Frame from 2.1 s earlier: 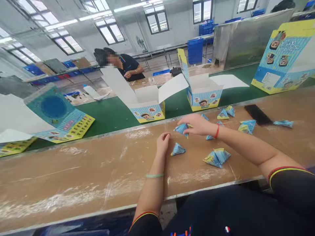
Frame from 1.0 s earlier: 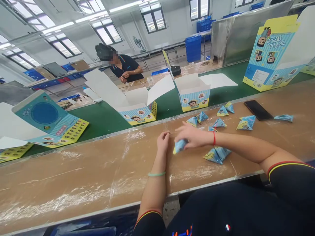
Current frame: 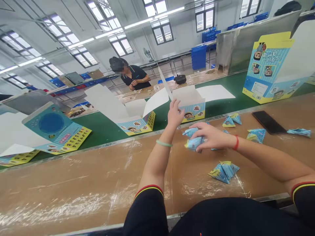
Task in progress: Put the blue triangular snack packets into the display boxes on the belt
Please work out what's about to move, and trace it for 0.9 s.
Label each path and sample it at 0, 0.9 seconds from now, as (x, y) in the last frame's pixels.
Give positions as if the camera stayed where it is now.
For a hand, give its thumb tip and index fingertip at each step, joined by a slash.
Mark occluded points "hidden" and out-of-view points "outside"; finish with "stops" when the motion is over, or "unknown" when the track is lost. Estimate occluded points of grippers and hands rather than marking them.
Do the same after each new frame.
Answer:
left hand: (182, 110)/(180, 102) (201, 118)/(202, 114)
right hand: (195, 148)/(192, 139) (265, 94)/(266, 82)

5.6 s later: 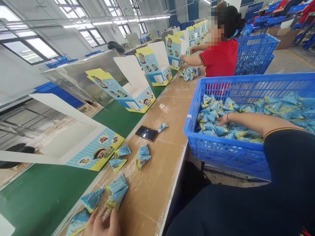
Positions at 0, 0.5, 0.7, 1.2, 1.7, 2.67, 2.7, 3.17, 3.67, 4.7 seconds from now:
right hand: (212, 124)/(214, 121) (217, 120)/(215, 113) (213, 105)/(216, 93) unknown

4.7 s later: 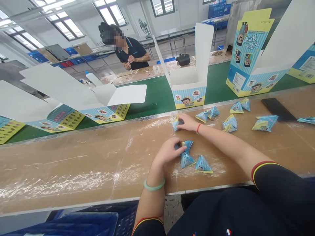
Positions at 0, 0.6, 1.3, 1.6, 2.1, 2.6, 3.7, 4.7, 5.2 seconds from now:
blue and yellow display box: (189, 89) (188, 87) (198, 81) (186, 88) stops
blue and yellow display box: (252, 75) (252, 75) (252, 75) (252, 75) (252, 75) (252, 75) (252, 75) (282, 63) (284, 65)
blue triangular snack packet: (176, 123) (184, 123) stops
blue triangular snack packet: (188, 146) (188, 146) (188, 146) (211, 139) (251, 112) (273, 123) (313, 115) hidden hidden
blue triangular snack packet: (203, 166) (203, 166) (203, 166) (203, 166) (203, 166) (203, 166) (281, 129) outside hidden
blue triangular snack packet: hidden hidden hidden hidden (227, 133) (245, 133) (289, 124) hidden hidden
left hand: (186, 147)/(184, 146) (199, 143)/(198, 139) (216, 138)/(215, 133) (221, 138)/(219, 131) (238, 134)/(232, 129) (256, 133)/(249, 127) (305, 125)/(289, 118) outside outside
right hand: (176, 129)/(176, 123) (203, 105)/(201, 109) (204, 89)/(197, 84) (214, 122)/(214, 122) (276, 110)/(269, 102) (284, 123)/(277, 112) outside/(308, 112) unknown

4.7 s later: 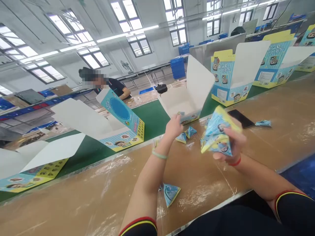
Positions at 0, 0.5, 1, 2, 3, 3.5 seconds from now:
blue and yellow display box: (181, 106) (184, 105) (192, 109) (169, 110) stops
blue triangular snack packet: (170, 194) (170, 194) (170, 194) (248, 128) (281, 118) hidden
blue triangular snack packet: hidden hidden (188, 169) (213, 154) (296, 117) (268, 138)
left hand: (180, 125)/(182, 116) (187, 133)/(190, 123) (185, 122)/(182, 111) (212, 160)/(203, 153) (244, 149)/(224, 140) (263, 150)/(241, 140)
right hand: (213, 158)/(222, 131) (192, 112)/(194, 94) (212, 153)/(209, 153) (253, 136)/(251, 128) (276, 135)/(275, 128) (255, 145)/(247, 138)

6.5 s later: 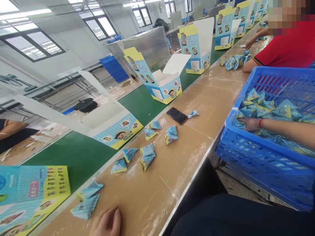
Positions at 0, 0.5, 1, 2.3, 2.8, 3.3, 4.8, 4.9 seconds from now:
blue triangular snack packet: hidden hidden hidden (141, 175) (160, 165) (184, 142) stops
blue triangular snack packet: hidden hidden hidden (126, 229) (126, 229) (136, 214) (183, 127) (185, 133)
blue triangular snack packet: hidden hidden hidden (120, 218) (125, 206) (137, 192) (155, 171) (156, 169)
right hand: (236, 125)/(237, 122) (243, 128)/(242, 121) (296, 139)/(295, 83) (125, 202)/(115, 199) (150, 181)/(142, 181) (143, 209)/(136, 206) (184, 129)/(182, 123) (185, 133)/(182, 125)

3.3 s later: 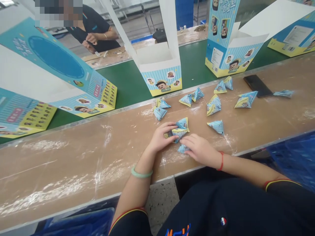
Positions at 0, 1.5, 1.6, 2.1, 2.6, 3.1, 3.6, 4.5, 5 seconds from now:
blue and yellow display box: (161, 73) (161, 73) (161, 73) (161, 73) (161, 73) (161, 73) (161, 73) (155, 70) (164, 69)
blue triangular snack packet: (183, 149) (258, 103) (261, 111) (296, 103) stops
blue triangular snack packet: (183, 123) (183, 123) (183, 123) (217, 112) (223, 104) (234, 103) (234, 102) (240, 100) (279, 82)
blue triangular snack packet: (179, 133) (203, 128) (205, 127) (199, 125) (208, 122) (215, 117) (230, 112) (236, 109) (272, 93)
blue triangular snack packet: hidden (182, 133) (182, 133) (177, 130) (184, 128) (177, 127) (184, 124) (195, 125) (195, 125)
left hand: (179, 137)/(179, 128) (203, 131)/(203, 123) (205, 131)/(205, 122) (200, 128)/(199, 122) (207, 128)/(205, 116) (199, 119)/(193, 114) (211, 118)/(203, 111) (191, 88)/(192, 86) (187, 66)/(177, 55)
right hand: (186, 151)/(182, 143) (250, 107)/(251, 100) (253, 112)/(252, 102) (217, 116)/(215, 110) (224, 108)/(218, 98) (219, 122)/(213, 114) (230, 117)/(230, 110) (237, 111)/(234, 106) (273, 100)/(271, 91)

